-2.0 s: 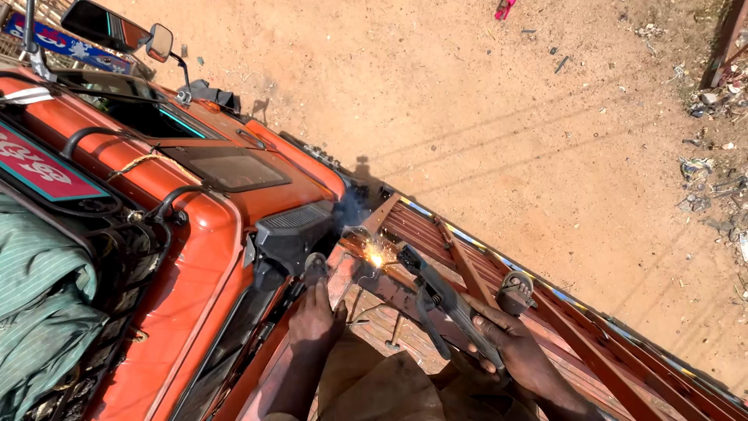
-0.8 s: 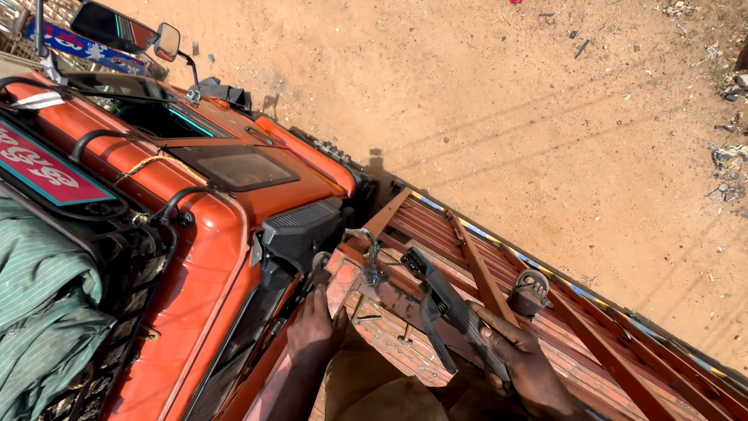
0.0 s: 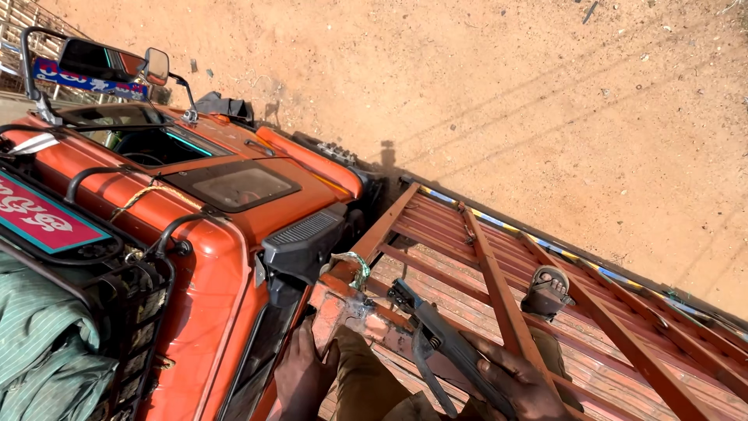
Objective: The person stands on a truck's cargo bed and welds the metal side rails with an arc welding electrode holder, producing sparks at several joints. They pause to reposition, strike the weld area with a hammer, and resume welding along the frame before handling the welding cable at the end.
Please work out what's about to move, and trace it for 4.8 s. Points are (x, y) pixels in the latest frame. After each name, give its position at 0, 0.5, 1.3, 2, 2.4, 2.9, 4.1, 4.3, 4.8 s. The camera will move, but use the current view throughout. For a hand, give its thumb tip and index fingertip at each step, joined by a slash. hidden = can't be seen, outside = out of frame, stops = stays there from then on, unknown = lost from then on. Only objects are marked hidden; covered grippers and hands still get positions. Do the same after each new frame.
welding electrode holder: (444, 340) (441, 350) (452, 334) (448, 336) (445, 327) (445, 331) (444, 325) (449, 323) (444, 329)
right hand: (487, 363)/(467, 342) (480, 379)/(470, 355) (492, 360)/(480, 338) (486, 362)/(474, 339) (483, 354)/(474, 334) (482, 357)/(472, 337) (488, 352)/(477, 328) (492, 353)/(478, 327) (483, 356)/(473, 333)

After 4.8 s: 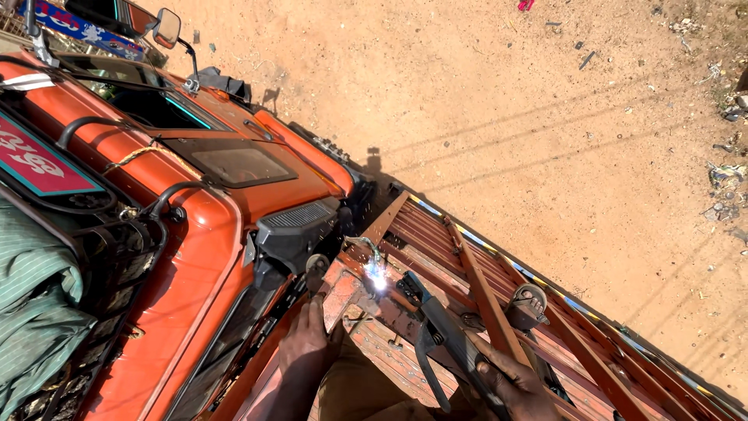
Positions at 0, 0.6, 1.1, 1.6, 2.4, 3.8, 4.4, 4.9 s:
left hand: (340, 321)/(315, 297) (341, 319)/(315, 295) (337, 322)/(318, 295) (343, 320)/(316, 295) (345, 321)/(319, 294) (347, 319)/(323, 291) (348, 319)/(322, 288) (353, 323)/(322, 281)

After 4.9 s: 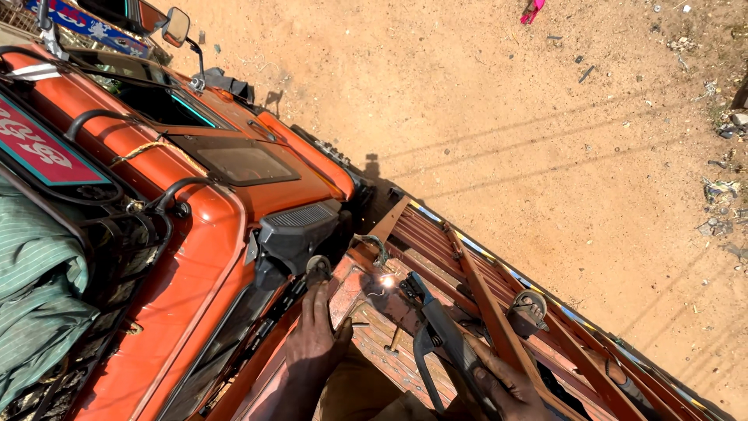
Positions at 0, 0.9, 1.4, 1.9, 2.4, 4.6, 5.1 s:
welding electrode holder: (443, 331) (446, 330) (452, 329) (451, 325) (448, 330) hidden (282, 290)
right hand: (479, 371)/(471, 342) (485, 367)/(476, 341) (486, 370)/(478, 341) (490, 368)/(482, 338) (484, 367)/(476, 338) outside unknown

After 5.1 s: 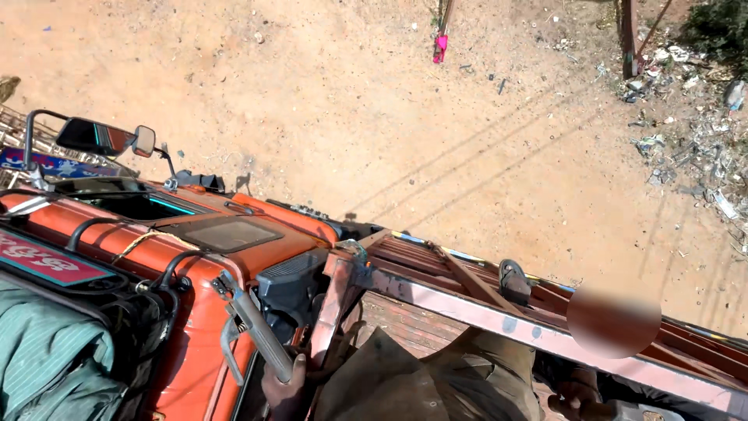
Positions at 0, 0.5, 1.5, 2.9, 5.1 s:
welding electrode holder: (251, 325) (288, 296) (292, 265) (296, 266) hidden
sledge hammer with wooden handle: hidden hidden (370, 277) (527, 278) hidden
left hand: (301, 355)/(293, 350) (328, 327)/(319, 315) (329, 301)/(316, 297) (332, 300)/(314, 295) unknown

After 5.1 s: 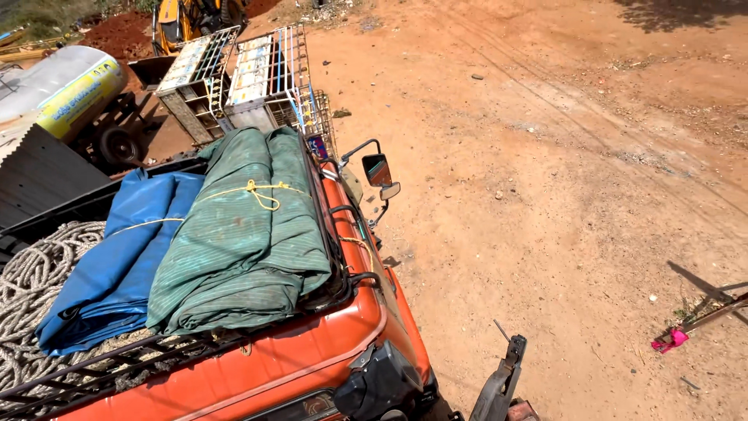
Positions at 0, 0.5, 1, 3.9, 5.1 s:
welding electrode holder: hidden hidden (486, 375) hidden outside

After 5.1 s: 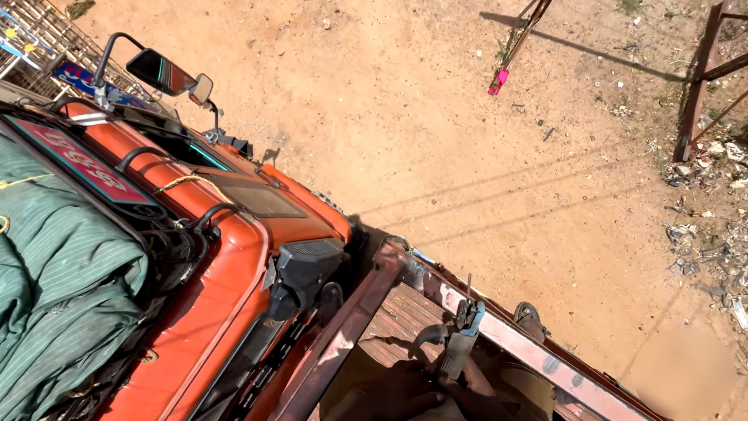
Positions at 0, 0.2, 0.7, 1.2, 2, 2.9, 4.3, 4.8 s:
welding electrode holder: (459, 343) (424, 338) (407, 322) (403, 320) (404, 321) (414, 319) (411, 325) (410, 324)
left hand: (438, 395)/(433, 377) (424, 382)/(418, 368) (421, 350)/(419, 353) (417, 344)/(415, 353) (417, 344)/(415, 353) (420, 351)/(420, 344) stops
right hand: (444, 376)/(444, 351) (443, 383)/(450, 361) (428, 368)/(435, 350) (424, 363)/(431, 344) (423, 364)/(427, 334) (434, 360)/(435, 350) (429, 363)/(434, 341) (428, 365)/(435, 334)

